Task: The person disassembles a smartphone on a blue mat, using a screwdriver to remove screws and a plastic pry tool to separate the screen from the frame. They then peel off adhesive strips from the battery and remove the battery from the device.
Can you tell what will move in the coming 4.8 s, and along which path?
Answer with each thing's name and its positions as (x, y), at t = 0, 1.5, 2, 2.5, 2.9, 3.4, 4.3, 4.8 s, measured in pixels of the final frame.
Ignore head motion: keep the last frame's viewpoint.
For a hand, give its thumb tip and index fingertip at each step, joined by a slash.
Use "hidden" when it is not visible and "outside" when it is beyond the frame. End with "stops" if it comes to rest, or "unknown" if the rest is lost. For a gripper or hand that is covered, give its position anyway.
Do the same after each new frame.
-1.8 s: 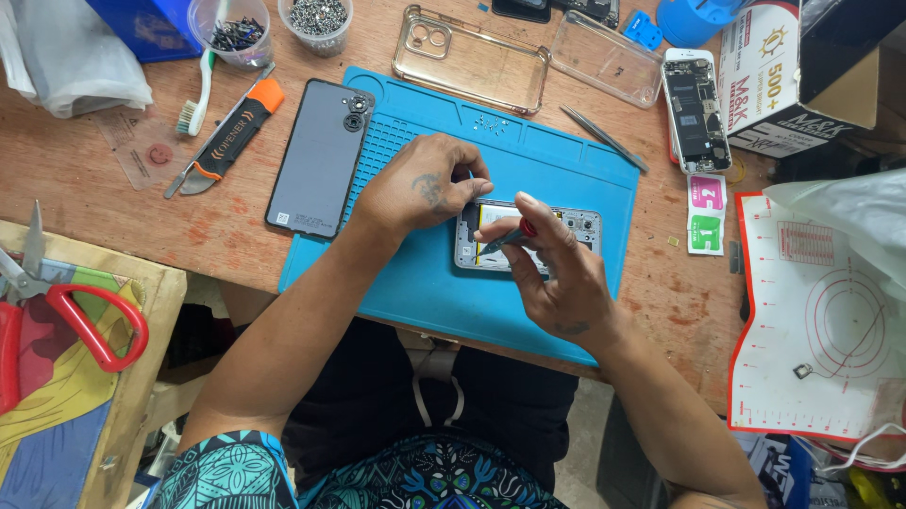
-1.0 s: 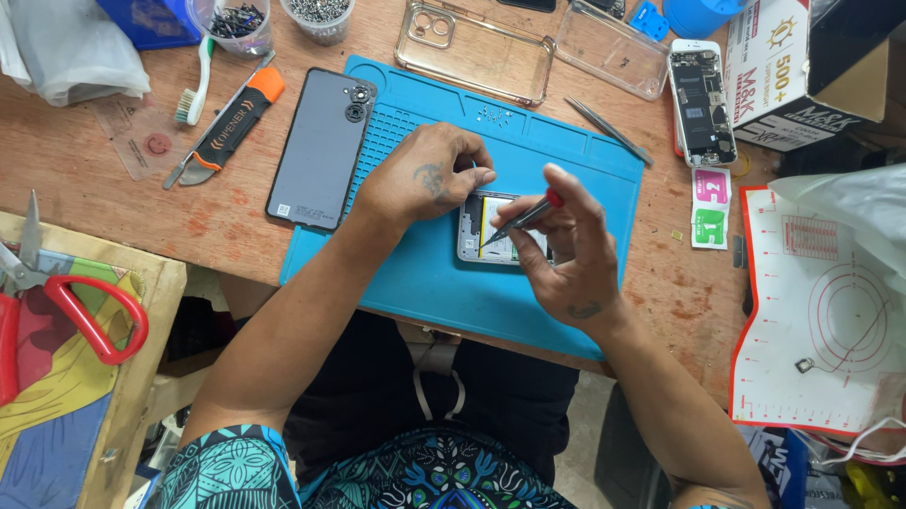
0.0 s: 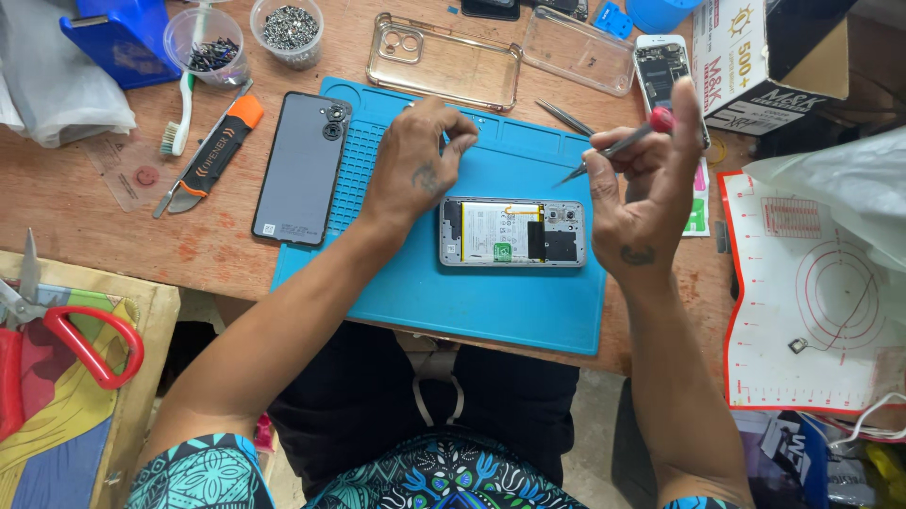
red-capped precision screwdriver: (617, 147) (653, 177) stops
metal SIM ejector pin: hidden hidden hidden hidden hidden (574, 175) (563, 194) (572, 193)
left hand: (474, 139)/(473, 136) (484, 242)/(477, 215) (486, 237)/(471, 217) (487, 237)/(473, 224) (474, 241)/(467, 226) (485, 289)/(468, 176) (496, 308)/(478, 214) (475, 249)/(468, 220)
right hand: (590, 158)/(671, 98) (714, 94)/(737, 77) unknown

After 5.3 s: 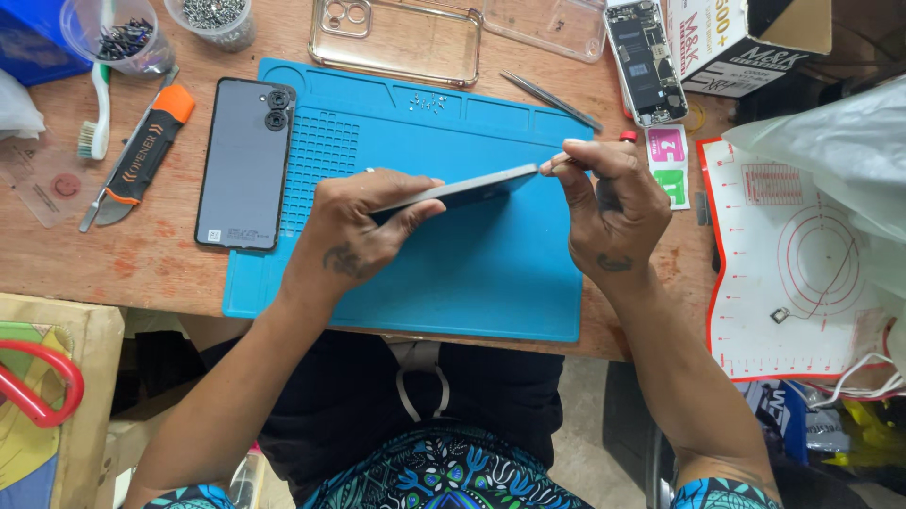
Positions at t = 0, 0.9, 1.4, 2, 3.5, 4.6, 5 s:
smartphone with cracked screen: (456, 192) (448, 199) (447, 200) (448, 238) (436, 268) stops
metal SIM ejector pin: (546, 167) hidden hidden (513, 195) hidden hidden hidden
left hand: (440, 209)/(440, 182) (443, 218)/(442, 192) (445, 217)/(444, 191) (435, 223)/(430, 215) (431, 245)/(433, 227) (436, 240)/(436, 224) (438, 238)/(437, 222)
right hand: (557, 164)/(567, 146) (515, 176)/(518, 159) (514, 179)/(512, 163) (522, 191)/(516, 181) (508, 243)/(485, 236) (514, 244)/(493, 233) (519, 221)/(490, 227)

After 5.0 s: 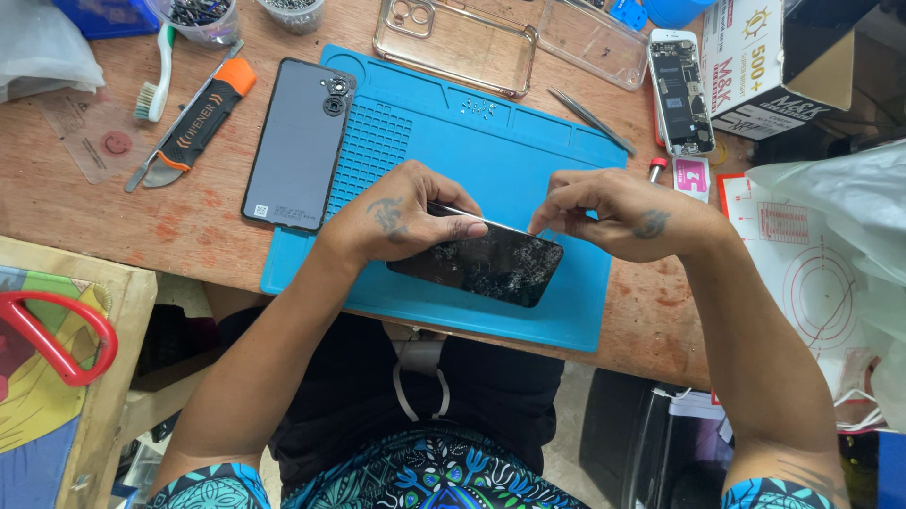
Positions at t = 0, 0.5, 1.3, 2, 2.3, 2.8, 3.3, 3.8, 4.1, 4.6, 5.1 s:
smartphone with cracked screen: (478, 259) (477, 259) (480, 256) (480, 188) (533, 182) (537, 225) (540, 225) (538, 226) (540, 226) (534, 224) (525, 226)
SIM card tray: hidden (558, 207) (526, 125) (535, 131) stops
left hand: (485, 235)/(481, 221) (485, 234)/(479, 222) (486, 232)/(480, 225) (456, 182)/(449, 174) (513, 221)/(506, 193) (499, 194)/(500, 145) (522, 193)/(522, 146) (512, 199)/(512, 149) (512, 195)/(510, 151) (503, 188)/(503, 153) (482, 188)/(488, 166)
right hand: (561, 229)/(532, 232) (573, 185)/(557, 182) (537, 137)/(541, 120) (598, 176)/(575, 162) (546, 239)/(546, 158) (532, 263)/(547, 160) (515, 276)/(559, 150) (508, 278)/(570, 152) (504, 277)/(572, 149) (498, 278)/(568, 144) (497, 286)/(562, 150)

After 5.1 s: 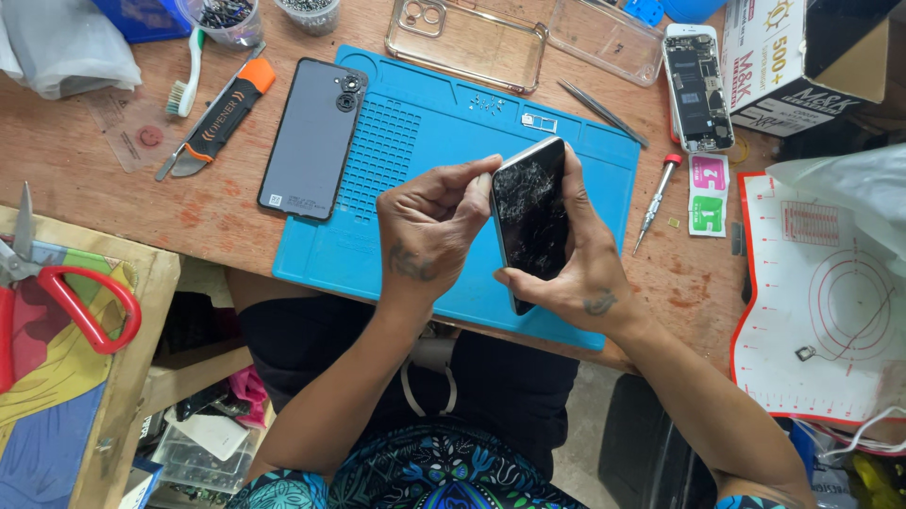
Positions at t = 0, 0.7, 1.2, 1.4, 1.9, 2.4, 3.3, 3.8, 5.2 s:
smartphone with cracked screen: (531, 219) (528, 224) (528, 242) (523, 250) (515, 251) (552, 207) (577, 235) (573, 227) (567, 234)
left hand: (487, 180)/(494, 158) (475, 205)/(482, 190) (479, 237)/(499, 203) (483, 232)/(497, 219) (467, 217)/(488, 203) (475, 243)/(484, 214) (512, 293)/(544, 245) (504, 286)/(528, 234) (563, 193)/(567, 195)
right hand: (503, 280)/(571, 142) (510, 283)/(558, 147) (537, 291)/(537, 177) (537, 299)/(525, 190) (533, 298)/(522, 182) (612, 175)/(614, 137) (605, 192)/(627, 178) (602, 172)/(619, 167) (616, 180)/(611, 133)

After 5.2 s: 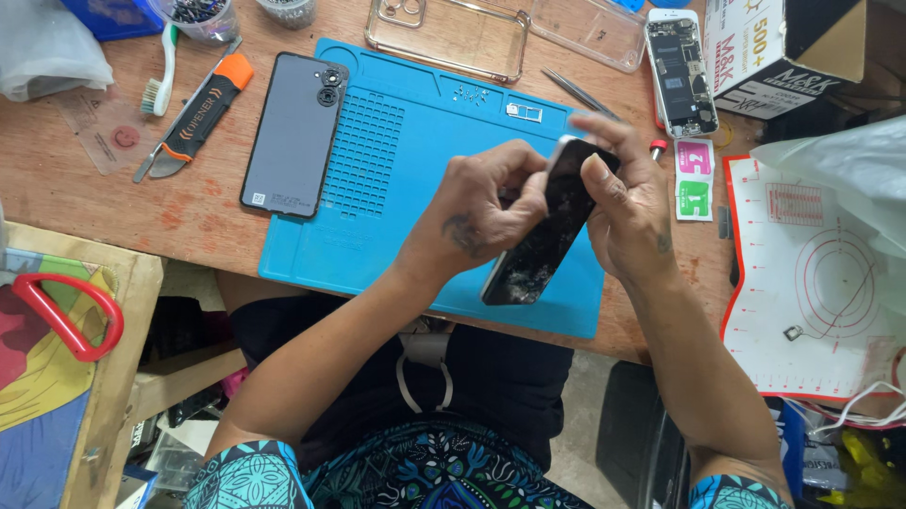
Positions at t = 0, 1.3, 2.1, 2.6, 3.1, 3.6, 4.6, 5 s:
smartphone with cracked screen: (549, 223) (517, 194) (500, 240) (506, 249) (511, 238) (515, 155) (528, 160) (526, 163)
left hand: (543, 182)/(547, 184) (456, 184)/(464, 174) (458, 211)/(479, 186) (462, 214)/(479, 208) (458, 234)/(474, 213) (455, 238)/(457, 194) (494, 216)/(496, 203) (488, 197)/(496, 171)
right hand: (596, 167)/(590, 120) (502, 262)/(535, 126) (519, 293)/(490, 185) (535, 293)/(490, 196) (545, 245)/(472, 201) (538, 240)/(568, 123) (501, 249)/(544, 126) (482, 245)/(539, 127)

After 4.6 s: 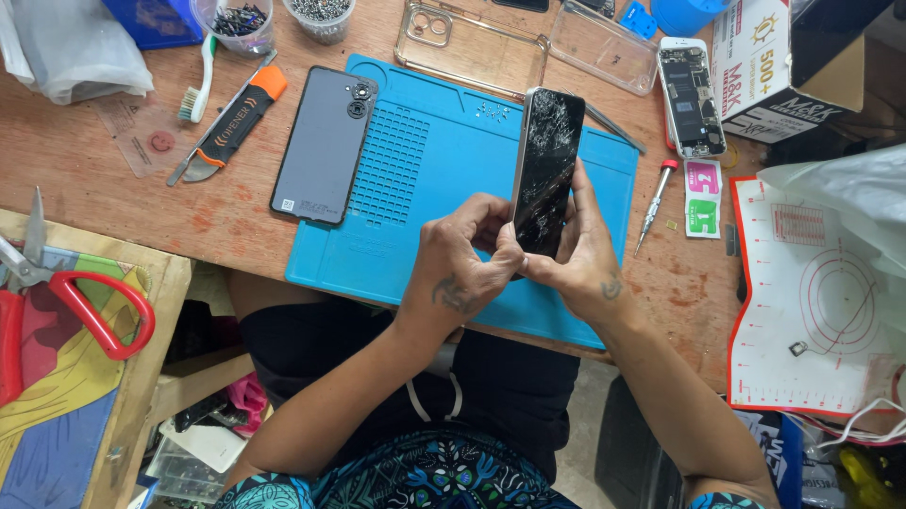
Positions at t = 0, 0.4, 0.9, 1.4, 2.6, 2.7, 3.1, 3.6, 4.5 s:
smartphone with cracked screen: (546, 178) (545, 181) (544, 183) (540, 192) (538, 180) (542, 182) (540, 191) (528, 186) (530, 179)
left hand: (513, 230)/(515, 218) (508, 212)/(516, 188) (514, 207)/(517, 186) (514, 175)/(509, 102) (534, 221)/(523, 137) (542, 231)/(533, 154) (544, 238)/(531, 157) (539, 232)/(517, 147) (530, 214)/(504, 147)
right hand: (519, 262)/(562, 147) (500, 258)/(557, 148) (501, 256)/(560, 149) (498, 266)/(554, 153) (521, 257)/(552, 148) (534, 253)/(555, 149) (528, 266)/(533, 156) (521, 260)/(536, 159) (532, 245)/(530, 163)

